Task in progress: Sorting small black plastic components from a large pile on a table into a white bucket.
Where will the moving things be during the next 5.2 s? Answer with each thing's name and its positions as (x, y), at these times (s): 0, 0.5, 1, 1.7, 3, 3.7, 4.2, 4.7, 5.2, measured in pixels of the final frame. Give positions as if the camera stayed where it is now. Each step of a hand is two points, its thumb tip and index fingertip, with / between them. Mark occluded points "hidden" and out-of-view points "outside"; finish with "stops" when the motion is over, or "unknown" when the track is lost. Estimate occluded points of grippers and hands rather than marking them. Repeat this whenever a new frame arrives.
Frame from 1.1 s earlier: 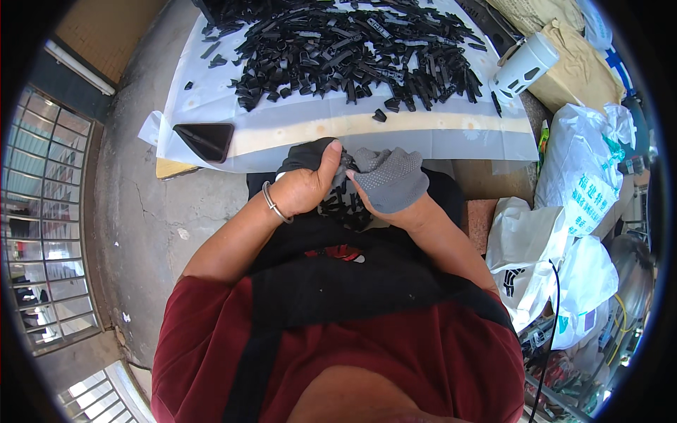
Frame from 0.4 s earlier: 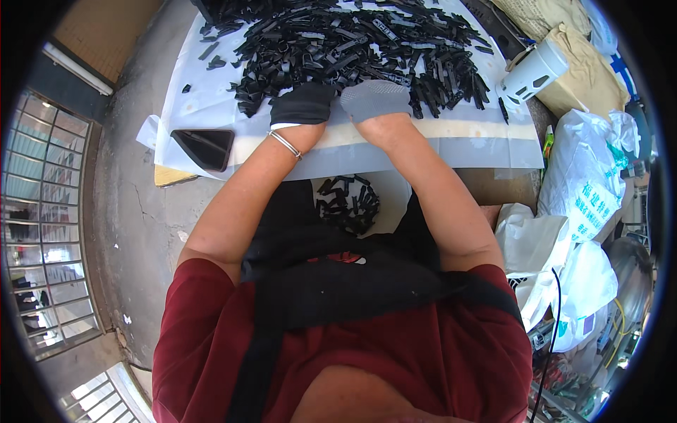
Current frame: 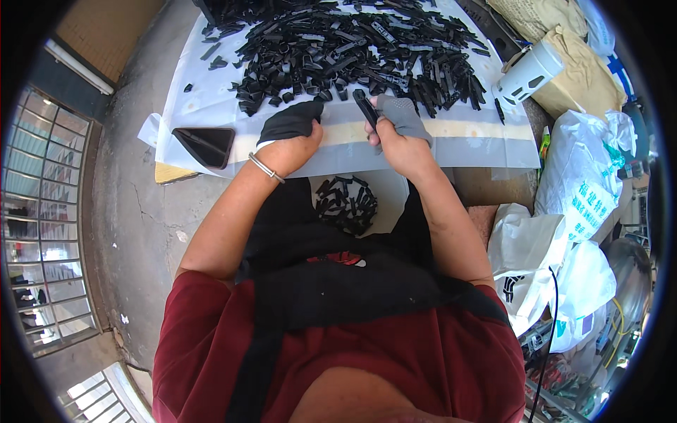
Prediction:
long black plastic strip: (366, 110) (355, 165) (360, 163) (352, 179) hidden hidden hidden hidden hidden
long black plastic strip: hidden hidden hidden hidden hidden (369, 115) (359, 152) (370, 155) (364, 158)
left hand: (315, 122)/(317, 109) (342, 176)/(350, 153) (336, 148)/(347, 159) (347, 164)/(346, 163) (370, 116)/(371, 109) (319, 113)/(327, 109) (346, 168)/(354, 161) (351, 162)/(359, 168) (334, 146)/(338, 157)
right hand: (380, 115)/(369, 103) (348, 181)/(348, 156) (365, 175)/(370, 163) (354, 190)/(359, 173) (399, 128)/(398, 121) (385, 129)/(379, 117) (357, 164)/(363, 154) (365, 169)/(366, 164) (362, 175)/(367, 170)

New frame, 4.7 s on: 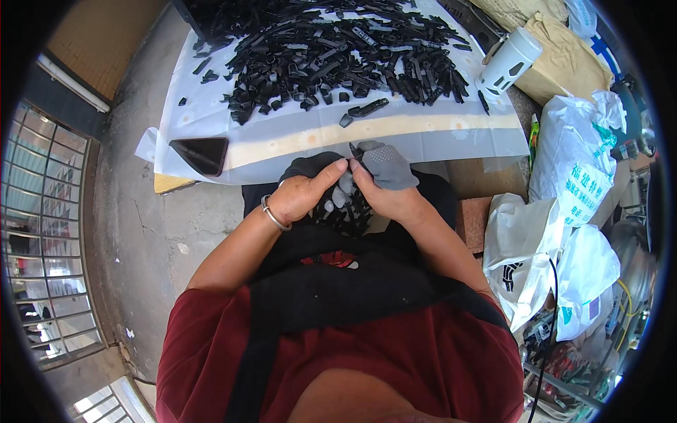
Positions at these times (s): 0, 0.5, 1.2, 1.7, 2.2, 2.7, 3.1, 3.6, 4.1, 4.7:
long black plastic strip: (355, 153) (350, 156) (350, 163) (343, 173) hidden hidden hidden hidden hidden hidden
long black plastic strip: (373, 107) (373, 107) (373, 107) (373, 107) (368, 109) (377, 110) (358, 175) (353, 182) (362, 206) hidden
small black plastic clip: (346, 121) (346, 121) (346, 121) (346, 121) hidden hidden hidden (338, 173) hidden hidden
left hand: (338, 161)/(347, 167) (320, 148)/(327, 159) (322, 148)/(333, 157) (338, 155)/(338, 164) (352, 131)/(346, 114) (313, 125)/(316, 109) (343, 180)/(349, 143) (341, 171)/(351, 174) (341, 185)/(350, 184) (348, 195)/(347, 195)
right hand: (351, 167)/(353, 162) (348, 172)/(354, 168) (351, 180)/(356, 172) (346, 189)/(349, 175) (374, 114)/(378, 108) (380, 121)/(387, 106) (368, 179)/(364, 153) (351, 189)/(356, 173) (367, 214)/(374, 196) (354, 221)/(356, 205)

